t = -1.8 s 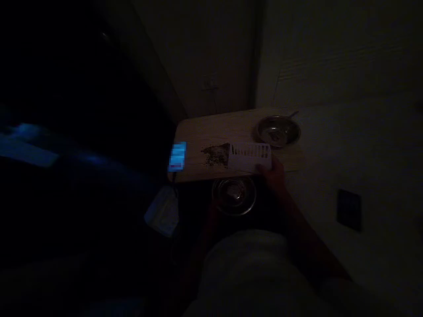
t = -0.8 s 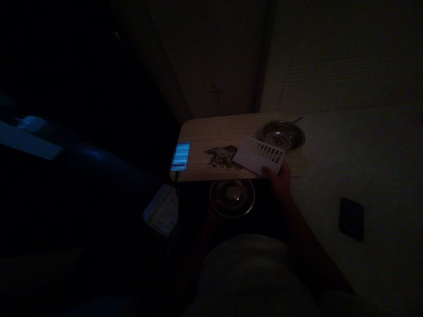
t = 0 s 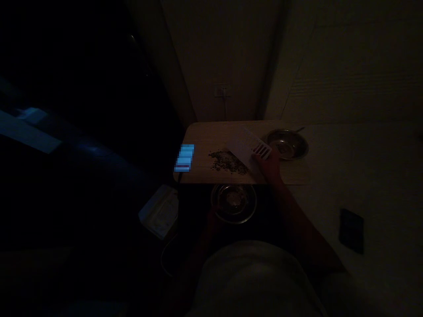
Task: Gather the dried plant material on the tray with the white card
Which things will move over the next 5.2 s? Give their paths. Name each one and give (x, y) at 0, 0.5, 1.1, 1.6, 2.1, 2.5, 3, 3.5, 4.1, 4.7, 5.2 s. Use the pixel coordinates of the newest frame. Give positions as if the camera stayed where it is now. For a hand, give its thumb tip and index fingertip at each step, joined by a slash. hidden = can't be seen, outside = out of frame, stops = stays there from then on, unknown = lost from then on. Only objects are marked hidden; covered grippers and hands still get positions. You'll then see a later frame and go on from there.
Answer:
white slotted plastic card: (249, 148) (227, 158) (225, 166) (229, 161) (239, 159) (236, 162) (232, 165) (234, 163) (235, 167) (226, 164) (219, 163)
round steel bowl: (234, 202) (233, 202) (226, 199) (226, 199) (228, 200) (229, 200) (228, 200) (228, 200) (228, 199) (225, 200) (218, 200)
pile of dried plant material: (227, 162) (217, 163) (233, 155) (215, 155) (222, 160) (218, 159) (215, 158) (215, 159) (215, 159) (231, 155) (230, 156)
left hand: (219, 205)/(219, 202) (219, 206)/(218, 205) (213, 203)/(216, 200) (213, 204)/(216, 200) (213, 204)/(215, 200) (214, 205)/(216, 200) (213, 204)/(215, 199) (213, 204)/(215, 200) (212, 204)/(214, 199) (209, 204)/(213, 199) (201, 205)/(206, 200)
right hand: (253, 155)/(256, 150) (229, 160)/(231, 158) (227, 170)/(227, 164) (231, 168)/(232, 163) (243, 164)/(246, 164) (240, 166)/(243, 165) (236, 169)/(238, 166) (238, 167)/(241, 166) (239, 170)/(244, 169) (229, 170)/(229, 166) (222, 169)/(223, 166)

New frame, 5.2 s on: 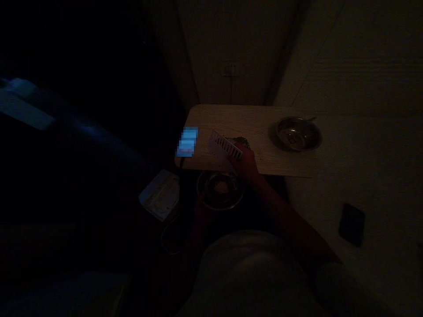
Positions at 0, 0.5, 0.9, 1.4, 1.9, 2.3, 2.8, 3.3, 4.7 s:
white slotted plastic card: (225, 150) (221, 158) (242, 150) (244, 156) (250, 147) (246, 149) (249, 156) (247, 157) (250, 150)
round steel bowl: (221, 188) (212, 186) (215, 186) (232, 190) stops
pile of dried plant material: (238, 142) (232, 143) (221, 140) (228, 142) (226, 145) (224, 144) (227, 143) (234, 142) (228, 144)
left hand: (204, 192)/(208, 187) (196, 188)/(202, 181) (200, 191)/(203, 184) (216, 193)/(217, 189) (216, 193)/(217, 189) (217, 193)/(218, 189) (215, 189)/(220, 184) stops
right hand: (229, 156)/(229, 153) (227, 161)/(229, 159) (246, 155)/(251, 154) (250, 160)/(253, 158) (253, 151)/(257, 150) (250, 153)/(252, 151) (254, 160)/(256, 158) (252, 163)/(255, 162) (253, 154)/(255, 152)

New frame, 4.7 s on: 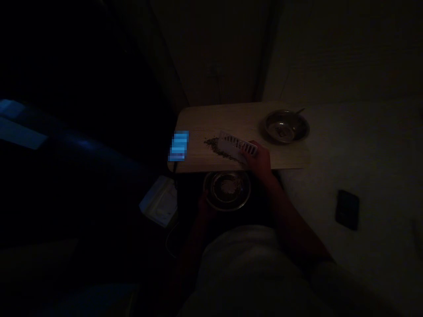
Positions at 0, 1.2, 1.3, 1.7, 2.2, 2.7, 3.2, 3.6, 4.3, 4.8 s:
white slotted plastic card: (237, 148) (225, 155) (224, 156) (221, 161) (213, 156) (237, 154) (239, 148) (235, 152) (246, 154) (245, 153)
round steel bowl: (227, 188) (220, 187) (219, 187) (215, 187) (212, 187) (216, 187) (225, 189) (225, 189) (233, 191) (233, 191)
left hand: (208, 189)/(213, 183) (200, 189)/(207, 183) (200, 190)/(206, 183) (196, 190)/(203, 182) (193, 190)/(199, 182) (199, 191)/(203, 185) (207, 190)/(212, 185) (207, 190)/(212, 184) (214, 190)/(219, 187) (213, 190)/(219, 186)
right hand: (241, 152)/(243, 150) (231, 159)/(232, 156) (230, 160)/(231, 157) (227, 164)/(228, 159) (218, 159)/(219, 155) (243, 158)/(245, 156) (244, 152)/(247, 150) (240, 156)/(242, 153) (251, 160)/(255, 157) (250, 159)/(254, 158)

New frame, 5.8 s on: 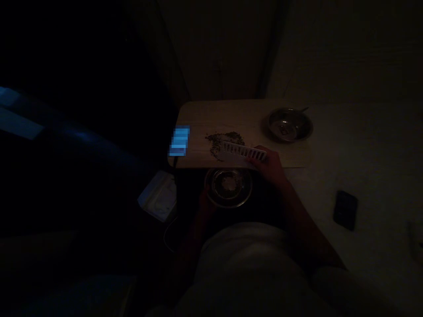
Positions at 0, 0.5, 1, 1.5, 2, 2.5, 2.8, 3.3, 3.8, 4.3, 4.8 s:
white slotted plastic card: (243, 155) (243, 160) (241, 159) (239, 155) (250, 145) (249, 146) (249, 150) (253, 148) (248, 151) (246, 153) (243, 158)
right hand: (249, 159)/(250, 157) (250, 164)/(252, 161) (247, 162)/(249, 159) (244, 160)/(246, 156) (254, 149)/(257, 148) (253, 152)/(256, 150) (254, 154)/(256, 154) (256, 153)/(260, 151) (253, 156)/(256, 155) (252, 157)/(254, 157) (248, 162)/(250, 160)

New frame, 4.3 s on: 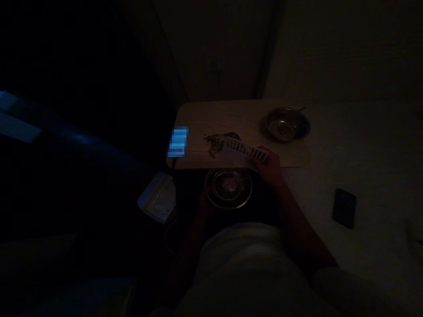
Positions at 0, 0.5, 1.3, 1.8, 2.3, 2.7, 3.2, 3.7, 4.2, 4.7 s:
white slotted plastic card: (244, 153) (241, 158) (226, 152) (244, 143) (240, 148) (235, 151) (234, 156) (226, 156) (245, 151) (268, 154)
right hand: (249, 158)/(252, 157) (246, 163)/(248, 160) (232, 157)/(234, 153) (248, 149)/(249, 146) (244, 152)/(246, 150) (240, 155)/(241, 152) (240, 160)/(242, 158) (232, 159)/(233, 158) (251, 154)/(254, 153) (271, 159)/(275, 156)

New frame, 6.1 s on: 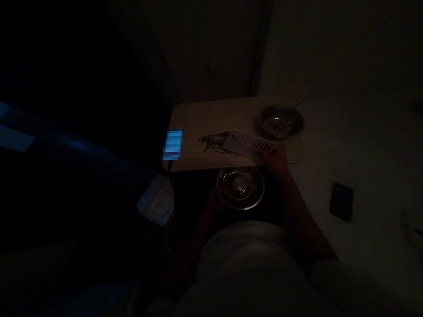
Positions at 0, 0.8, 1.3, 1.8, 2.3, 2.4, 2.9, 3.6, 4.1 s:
white slotted plastic card: (249, 146) (278, 147) (276, 149) (273, 150) (270, 152) (269, 153) (267, 155) (274, 149) (275, 152)
right hand: (254, 150)/(256, 147) (282, 150)/(285, 146) (280, 152)/(282, 148) (277, 154)/(279, 151) (274, 156)/(275, 153) (273, 156)/(274, 154) (271, 158)/(272, 156) (278, 153)/(281, 150) (278, 155)/(281, 152)

